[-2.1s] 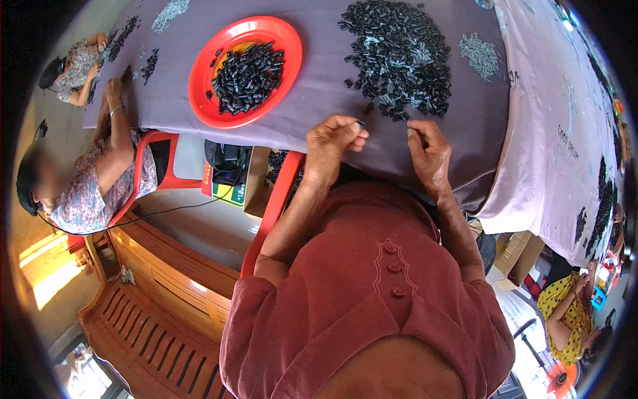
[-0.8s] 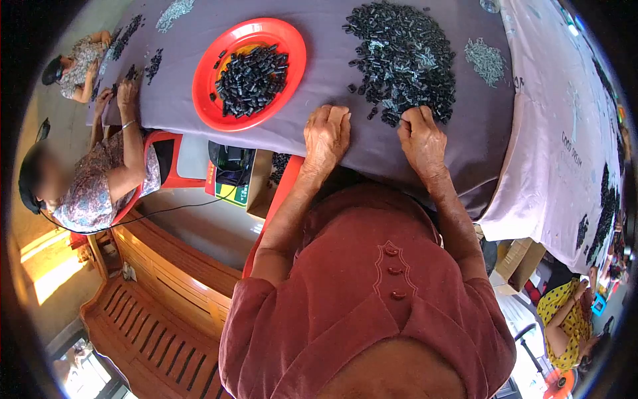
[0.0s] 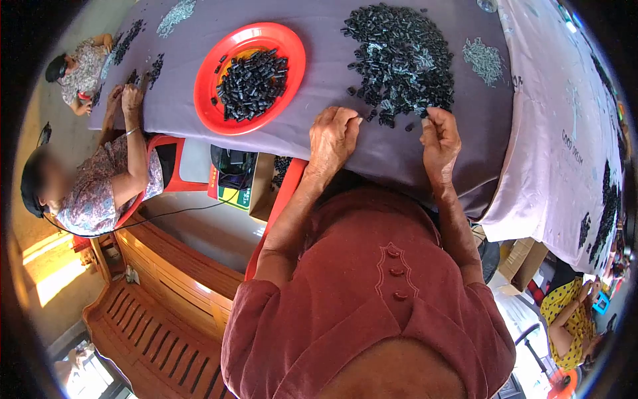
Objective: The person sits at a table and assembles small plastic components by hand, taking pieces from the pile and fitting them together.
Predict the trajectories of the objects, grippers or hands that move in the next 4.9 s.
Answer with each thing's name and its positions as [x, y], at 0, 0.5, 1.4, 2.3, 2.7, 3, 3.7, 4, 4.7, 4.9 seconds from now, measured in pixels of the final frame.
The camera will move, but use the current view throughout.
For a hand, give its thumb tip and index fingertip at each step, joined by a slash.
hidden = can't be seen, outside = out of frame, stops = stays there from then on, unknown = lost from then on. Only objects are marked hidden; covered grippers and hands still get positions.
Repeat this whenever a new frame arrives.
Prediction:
small black plastic shell: hidden hidden [398, 129] [384, 133] [385, 131] [392, 139] [396, 154] [390, 154] [394, 170] [399, 169]
tiny metal spring: [425, 117] [417, 120] [422, 121] [419, 123] [419, 120] [412, 132] [400, 154] [395, 157] hidden hidden
left hand: [363, 127]/[360, 123] [366, 124]/[362, 122] [409, 143]/[409, 131] [393, 142]/[395, 134] [395, 145]/[395, 134] [399, 151]/[403, 140] [406, 165]/[406, 159] [398, 164]/[398, 157] [404, 178]/[405, 176] [406, 180]/[407, 177]
right hand: [433, 126]/[436, 122] [428, 130]/[430, 126] [432, 129]/[434, 127] [431, 131]/[432, 128] [432, 129]/[432, 124] [425, 140]/[426, 133] [415, 165]/[414, 158] [411, 171]/[411, 165] [415, 185]/[415, 179] [419, 184]/[418, 177]

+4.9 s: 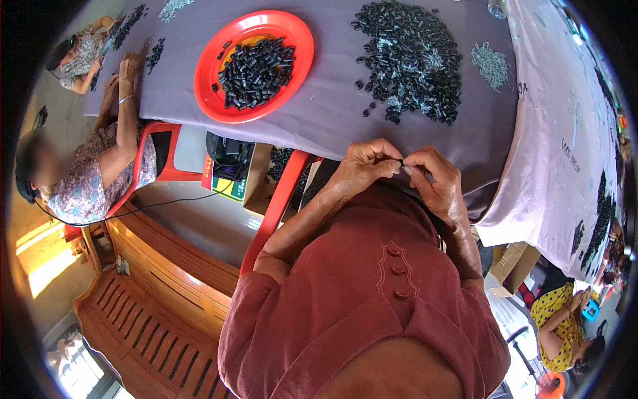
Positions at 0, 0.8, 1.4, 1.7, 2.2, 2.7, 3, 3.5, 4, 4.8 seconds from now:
small black plastic shell: [400, 163] [400, 157] [373, 139] [363, 131] [373, 133] [380, 132] [386, 134] [389, 137] [392, 141] [394, 145]
small black plastic insert: hidden hidden hidden hidden [387, 131] [394, 133] [396, 129] [395, 135] [397, 140] hidden
left hand: [406, 174]/[408, 172] [406, 170]/[409, 166] [376, 146]/[379, 143] [364, 139]/[368, 134] [377, 143]/[379, 136] [386, 143]/[387, 137] [392, 146]/[391, 139] [395, 148]/[397, 143] [398, 152]/[400, 150] [399, 152]/[398, 152]
right hand: [420, 179]/[419, 172] [421, 178]/[417, 166] [402, 145]/[398, 133] [388, 128]/[389, 119] [401, 139]/[395, 131] [405, 144]/[401, 133] [410, 138]/[404, 127] [409, 142]/[402, 136] [411, 147]/[407, 143] [400, 164]/[409, 154]

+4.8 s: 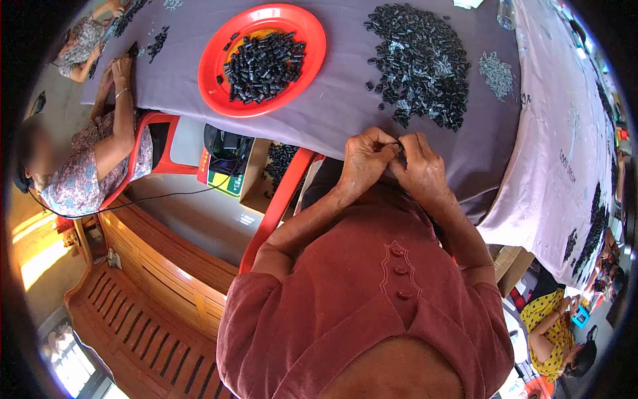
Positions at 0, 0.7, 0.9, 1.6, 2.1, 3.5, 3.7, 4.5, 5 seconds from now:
tiny metal spring: hidden hidden hidden hidden [424, 119] [422, 108] [419, 107] [413, 109] [412, 109]
left hand: [401, 153]/[401, 152] [395, 152]/[393, 149] [395, 150]/[393, 148] [394, 157]/[395, 156] [394, 161]/[393, 160] [298, 98]/[292, 97] [275, 89]/[270, 87] [375, 113]/[369, 108] [359, 100]/[362, 89]
right hand: [403, 164]/[412, 155] [397, 158]/[404, 150] [398, 160]/[405, 145] [416, 123]/[412, 110] [437, 132]/[436, 123] [432, 121]/[434, 116] [430, 118]/[430, 114] [424, 116]/[428, 116] [421, 118]/[426, 118]

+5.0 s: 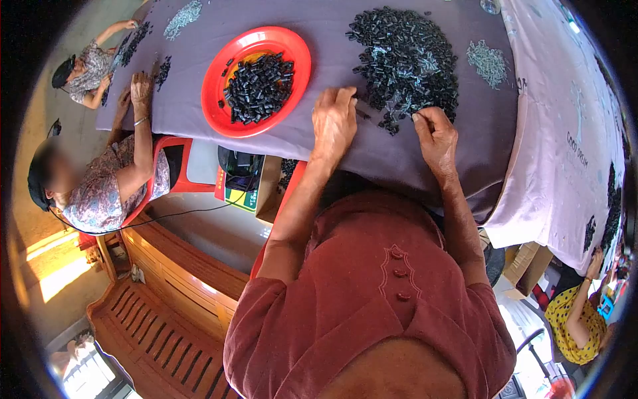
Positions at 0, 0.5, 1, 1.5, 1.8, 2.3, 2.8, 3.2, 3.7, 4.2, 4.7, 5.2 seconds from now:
small black plastic shell: hidden [359, 97] [377, 125] [400, 142] [402, 152] [399, 158] [399, 159] [402, 160] [378, 149] [373, 150] [369, 145] [367, 147]
tiny metal spring: [414, 115] [417, 113] [421, 115] [405, 140] hidden hidden hidden hidden hidden hidden hidden hidden
left hand: [362, 112]/[364, 101] [365, 107]/[360, 102] [384, 136]/[384, 127] [407, 154]/[408, 148] [408, 166]/[409, 161] [403, 167]/[406, 166] [404, 167]/[405, 164] [409, 168]/[411, 165] [384, 157]/[387, 153] [376, 155]/[379, 154] [372, 152]/[376, 149] [370, 154]/[374, 151]
right hand: [424, 123]/[429, 122] [427, 121]/[431, 119] [433, 122]/[434, 118] [415, 144]/[417, 144] [417, 161]/[417, 157] [414, 177]/[413, 166] [416, 171]/[412, 162] [419, 168]/[417, 161] [416, 143]/[410, 135] [409, 122]/[409, 113] [419, 125]/[418, 113] [412, 123]/[414, 118]

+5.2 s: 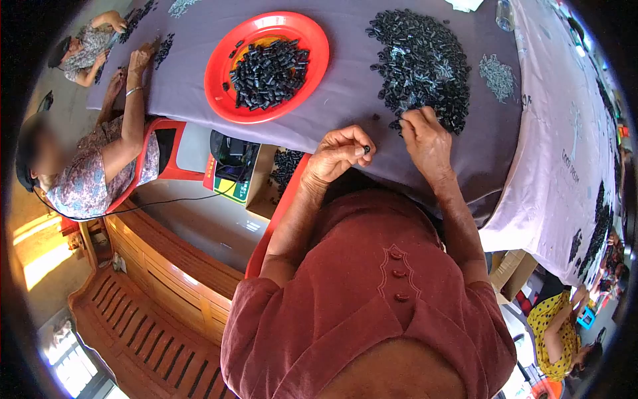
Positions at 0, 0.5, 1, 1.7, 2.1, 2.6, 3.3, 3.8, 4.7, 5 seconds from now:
small black plastic shell: [366, 150] [369, 148] [377, 144] [384, 151] [385, 144] [390, 142] [394, 149] [400, 145] stops
left hand: [368, 157]/[373, 154] [372, 154]/[377, 152] [383, 155]/[383, 150] [391, 161]/[391, 157] [391, 156]/[390, 153] [394, 152]/[392, 149] [396, 158]/[396, 154] stops
right hand: [413, 130]/[415, 125] [398, 130]/[397, 125] [403, 151]/[399, 142] [403, 157]/[402, 154] [403, 150]/[405, 149] [407, 156]/[410, 148] [410, 157]/[414, 155] [405, 164]/[415, 151] [404, 159]/[408, 151] [412, 153]/[411, 150]

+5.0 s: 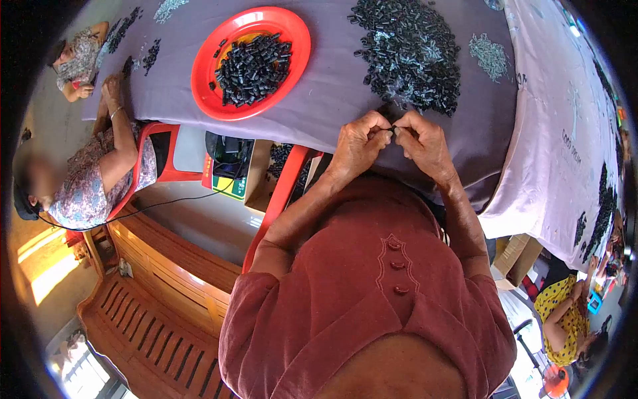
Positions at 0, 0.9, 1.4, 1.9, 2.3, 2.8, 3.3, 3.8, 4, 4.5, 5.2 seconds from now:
left hand: [392, 140]/[392, 140] [395, 138]/[391, 137] [392, 138]/[392, 136] [391, 136]/[391, 135] [399, 139]/[398, 138] [396, 139]/[398, 134] [397, 144]/[398, 143] [395, 146]/[395, 144] [393, 147]/[394, 146] [386, 155]/[388, 150] [390, 144]/[391, 144]
right hand: [408, 137]/[407, 135] [400, 148]/[408, 137] [393, 144]/[404, 137] [398, 140]/[406, 134] [407, 133]/[405, 134] [412, 132]/[407, 127] [408, 139]/[406, 135] [407, 147]/[406, 142] [400, 156]/[400, 146] [393, 157]/[388, 141] [401, 147]/[399, 133]

